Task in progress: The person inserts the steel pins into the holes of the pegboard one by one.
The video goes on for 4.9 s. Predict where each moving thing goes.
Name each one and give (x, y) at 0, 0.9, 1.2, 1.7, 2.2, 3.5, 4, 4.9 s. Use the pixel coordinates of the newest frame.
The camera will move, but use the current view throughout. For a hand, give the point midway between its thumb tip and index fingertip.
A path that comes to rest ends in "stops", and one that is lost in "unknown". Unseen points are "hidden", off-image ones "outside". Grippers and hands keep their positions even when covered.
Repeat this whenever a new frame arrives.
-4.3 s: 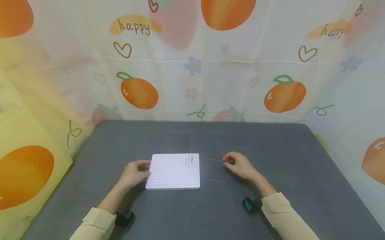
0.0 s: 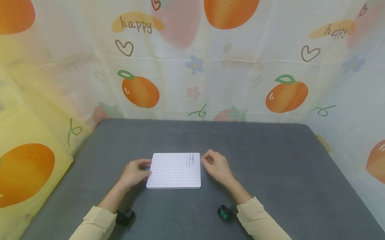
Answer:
thin steel pin: (203, 159) (196, 161) stops
right hand: (199, 159) (193, 162) (193, 163) (192, 164) (200, 160) (212, 158) stops

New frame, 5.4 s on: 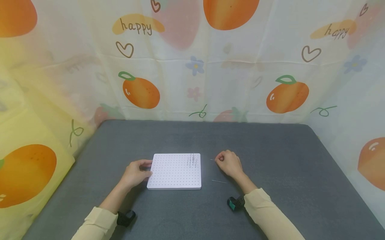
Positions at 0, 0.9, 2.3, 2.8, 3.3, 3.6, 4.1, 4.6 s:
thin steel pin: (215, 159) (218, 158) (205, 159) (199, 163) (195, 165) (192, 166) stops
right hand: (213, 160) (215, 157) (203, 158) (197, 161) (193, 165) (190, 166) (188, 167) (188, 168)

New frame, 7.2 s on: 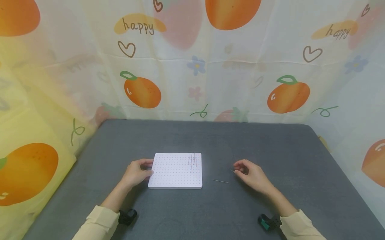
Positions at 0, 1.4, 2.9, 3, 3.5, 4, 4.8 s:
thin steel pin: (236, 174) (236, 174) (235, 174) (235, 174) (236, 172) (236, 169) (230, 166)

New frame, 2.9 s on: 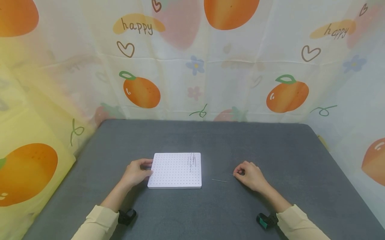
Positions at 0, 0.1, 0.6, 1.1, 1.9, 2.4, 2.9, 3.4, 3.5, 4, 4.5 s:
thin steel pin: (235, 173) (235, 173) (235, 172) (235, 169) (229, 166) (223, 164) (214, 163) (208, 163) (206, 163) (199, 164) (198, 165)
right hand: (230, 174) (230, 174) (231, 172) (231, 168) (226, 165) (220, 163) (212, 162) (205, 162) (204, 162) (197, 163) (195, 164)

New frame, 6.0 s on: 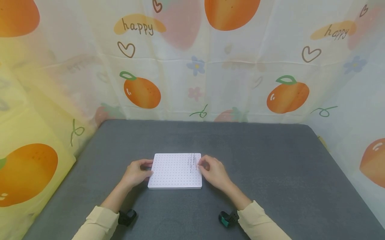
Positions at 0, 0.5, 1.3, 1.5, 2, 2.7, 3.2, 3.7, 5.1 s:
thin steel pin: (219, 181) (219, 181) (219, 181) (219, 181) (219, 181) (219, 181) (219, 180) (219, 180) (222, 173)
right hand: (196, 166) (204, 165) (215, 173) (216, 175) (216, 179) (216, 181) (216, 181) (217, 181) (218, 171)

